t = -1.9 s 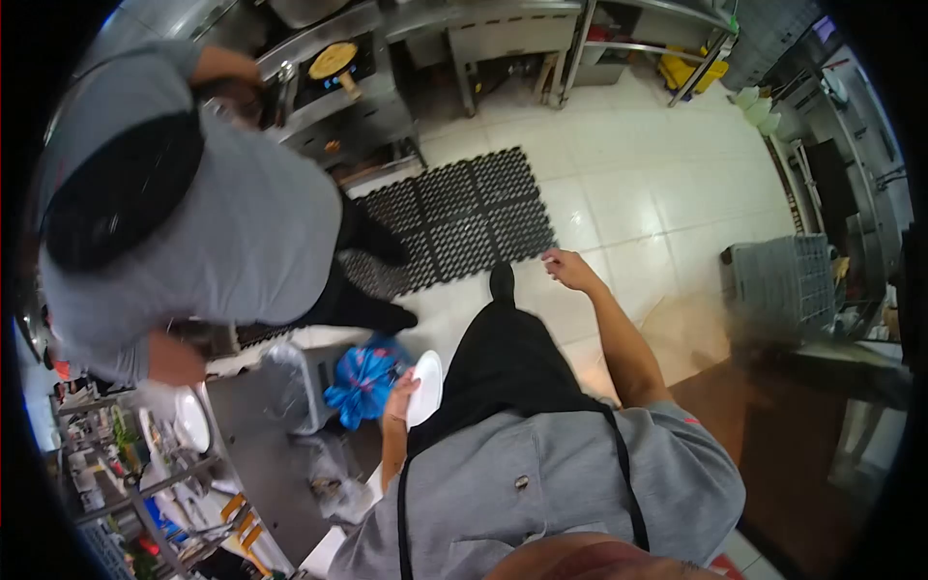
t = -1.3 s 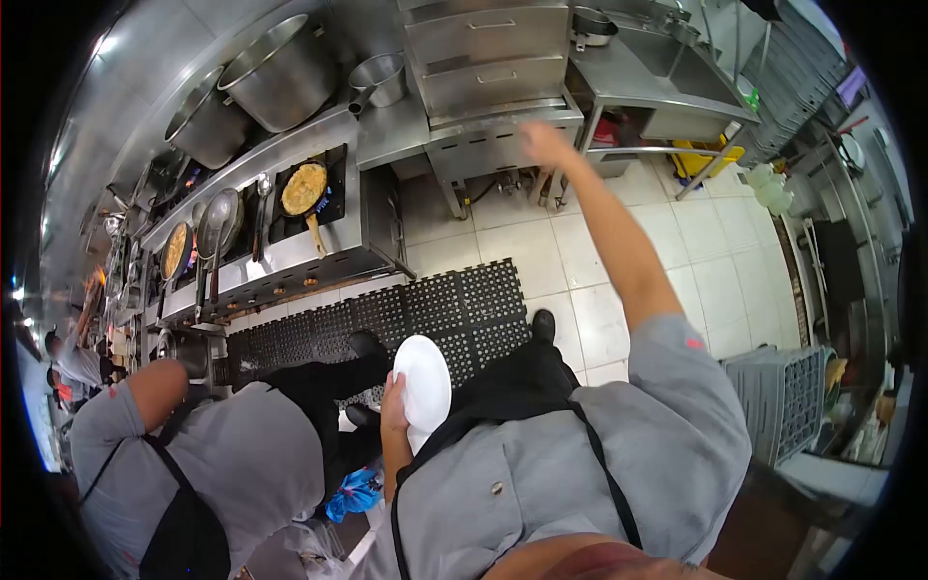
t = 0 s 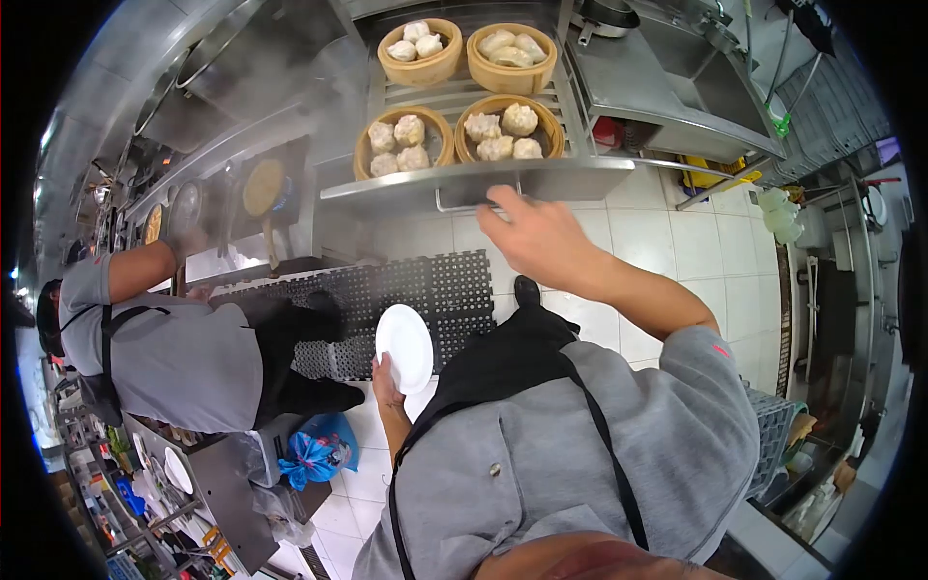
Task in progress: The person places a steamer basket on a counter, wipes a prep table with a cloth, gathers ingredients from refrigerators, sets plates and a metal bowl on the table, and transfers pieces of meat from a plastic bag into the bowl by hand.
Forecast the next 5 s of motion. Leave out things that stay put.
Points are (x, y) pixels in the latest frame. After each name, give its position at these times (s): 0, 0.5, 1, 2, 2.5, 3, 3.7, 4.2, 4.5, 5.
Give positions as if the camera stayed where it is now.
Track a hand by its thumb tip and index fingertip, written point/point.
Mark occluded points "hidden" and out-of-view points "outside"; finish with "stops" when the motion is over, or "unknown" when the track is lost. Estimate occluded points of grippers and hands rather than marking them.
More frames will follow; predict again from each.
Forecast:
white plate: (405, 349) (397, 374) (364, 380) (441, 281) (406, 300) (413, 286) (410, 305) (430, 345) (421, 352) (426, 317)
steel steamer drawer: (478, 183) (471, 185) (471, 185) (471, 185) (471, 185) (471, 185) (471, 185) (471, 185) (471, 185) (468, 163)
bamboo basket of crescent dumplings: (510, 58) (510, 58) (515, 48) (421, 288) (386, 297) (391, 290) (396, 290) (407, 305) (413, 312) (421, 323)
bamboo basket of round white dumplings: (420, 51) (420, 51) (420, 51) (420, 51) (419, 50) (458, 55) (443, 28) (392, 304) (408, 315) (391, 333)
left hand: (384, 353)/(385, 347) (378, 391)/(373, 388) (343, 410)/(330, 405) (378, 316)/(368, 298) (351, 349)/(338, 329) (356, 328)/(351, 307) (349, 338)/(348, 319) (353, 345)/(355, 328) (357, 350)/(354, 332) (370, 360)/(366, 344)
right hand: (503, 234)/(498, 219) (599, 60)/(601, 68) (542, 27)/(552, 38) (432, 213)/(430, 204) (473, 46)/(451, 28) (501, 43)/(514, 55) outside/(500, 15) (393, 270)/(431, 260) (414, 271)/(457, 279) (481, 168)/(470, 182)

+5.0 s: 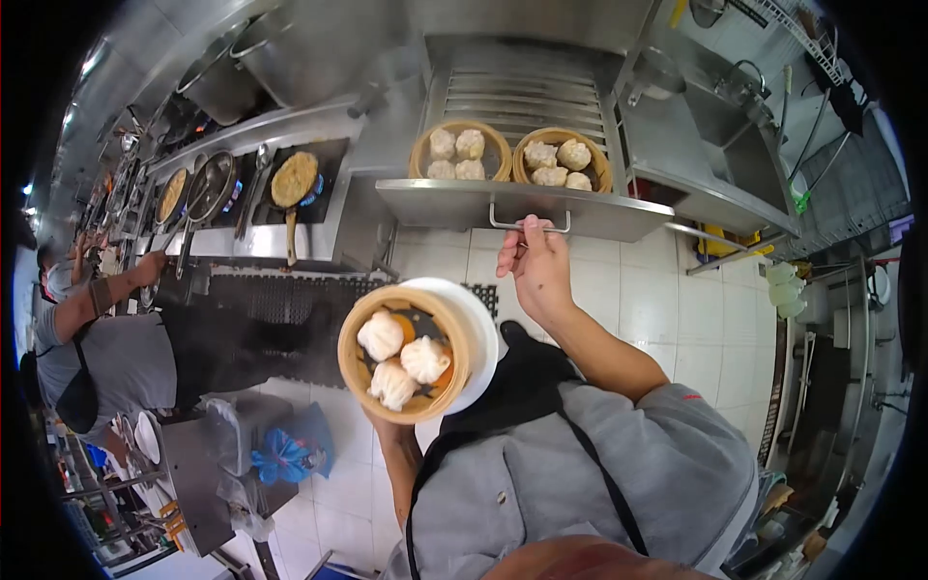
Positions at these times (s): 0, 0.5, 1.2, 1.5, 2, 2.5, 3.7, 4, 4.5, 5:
white plate: (442, 345) (433, 336) (370, 493) (352, 541) outside outside (156, 554) (145, 539) (132, 525) (131, 530)
steel steamer drawer: (525, 207) (526, 76) (341, 348) (341, 348) hidden hidden hidden hidden hidden hidden
bamboo basket of crescent dumplings: (435, 349) (435, 345) hidden hidden hidden hidden hidden hidden hidden (130, 529)
bamboo basket of round white dumplings: (403, 354) (403, 352) (343, 499) (321, 560) outside outside (147, 556) (137, 540) (125, 526) (125, 531)
left hand: (380, 378)/(377, 361) (387, 373)/(384, 358) (351, 502)/(343, 489) (344, 558)/(337, 547) outside outside (159, 562)/(159, 558) (147, 549)/(146, 544) (133, 535)/(133, 530) (148, 542)/(151, 538)
right hand: (534, 214)/(521, 225) (526, 60)/(519, 70) (332, 396)/(328, 394) (307, 516)/(311, 510) (259, 575)/(266, 572) outside (144, 547)/(149, 544) (134, 526)/(139, 526) (126, 517)/(128, 518) (126, 524)/(127, 525)

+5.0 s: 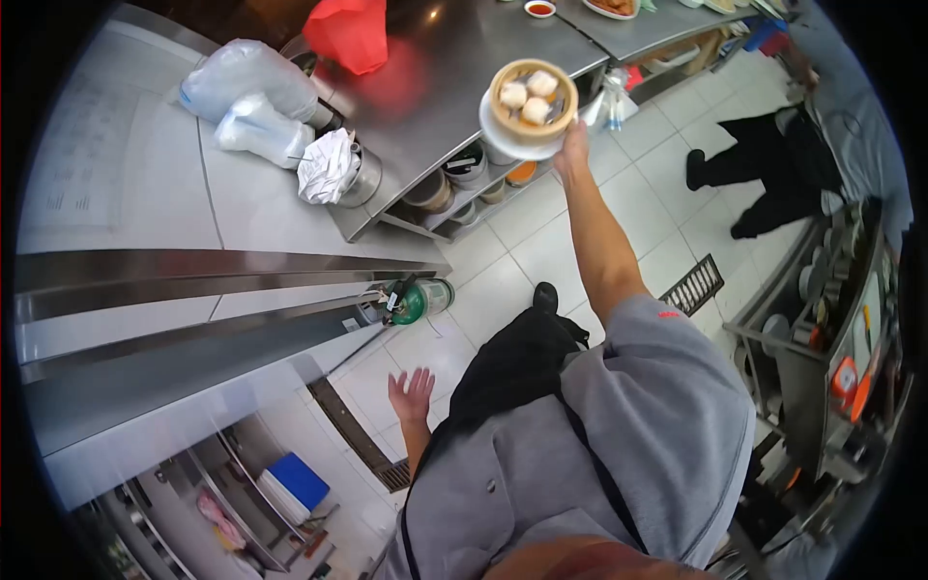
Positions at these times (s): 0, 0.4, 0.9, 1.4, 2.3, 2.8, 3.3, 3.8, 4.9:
white plate: (522, 123) (527, 65) hidden hidden hidden hidden hidden hidden hidden
bamboo basket of crescent dumplings: (528, 123) (531, 60) hidden hidden hidden hidden hidden hidden hidden
bamboo basket of round white dumplings: (532, 100) (530, 36) hidden hidden hidden hidden hidden hidden hidden
clear lidded food container: outside outside outside outside outside outside outside outside (219, 442)
left hand: (389, 375)/(405, 372) (440, 415)/(454, 417) (444, 449)/(448, 448) (437, 504)/(446, 501) outside outside outside outside (207, 442)/(210, 438)
right hand: (563, 118)/(558, 109) (554, 75)/(551, 81) (497, 337)/(503, 333) (364, 387)/(364, 380) (351, 507)/(353, 502) (361, 559)/(364, 558) (361, 559)/(362, 559) (376, 561)/(378, 558) (205, 434)/(211, 418)

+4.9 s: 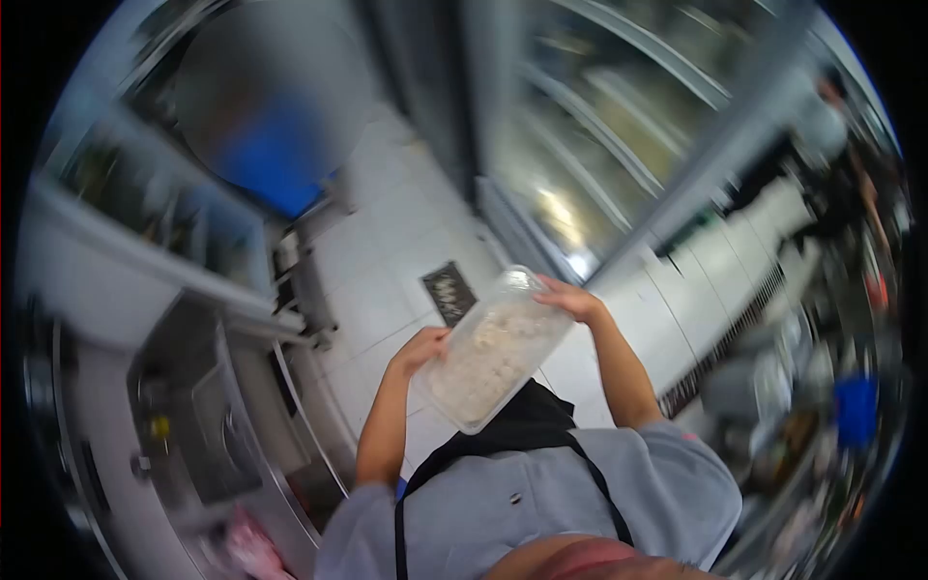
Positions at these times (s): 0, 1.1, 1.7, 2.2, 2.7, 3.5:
clear lidded food container: (493, 349) (379, 99) (376, 69) (341, 18) outside outside
refrigerator door: hidden (339, 2) outside outside stops
left hand: (444, 357)/(457, 348) (329, 33)/(331, 34) outside (267, 12)/(274, 10) (266, 16)/(264, 17) (270, 18)/(268, 20)
right hand: (533, 294)/(527, 278) (388, 90)/(394, 96) (375, 64)/(385, 63) (349, 12)/(357, 11) outside outside

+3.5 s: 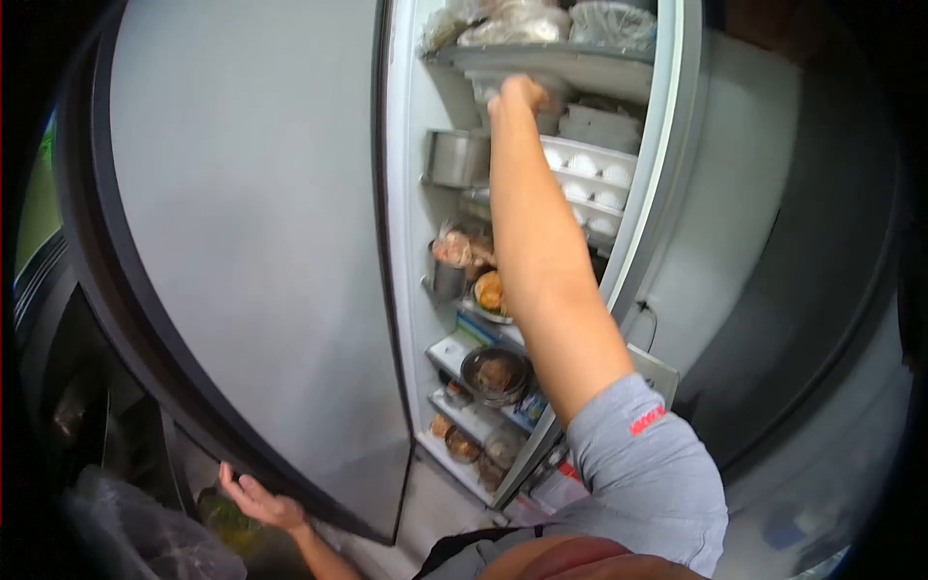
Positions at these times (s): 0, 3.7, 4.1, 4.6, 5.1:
refrigerator door: (254, 239) (279, 310) stops
plastic-wrapped metal pot: (612, 25) hidden (435, 131) (379, 267) (315, 565)

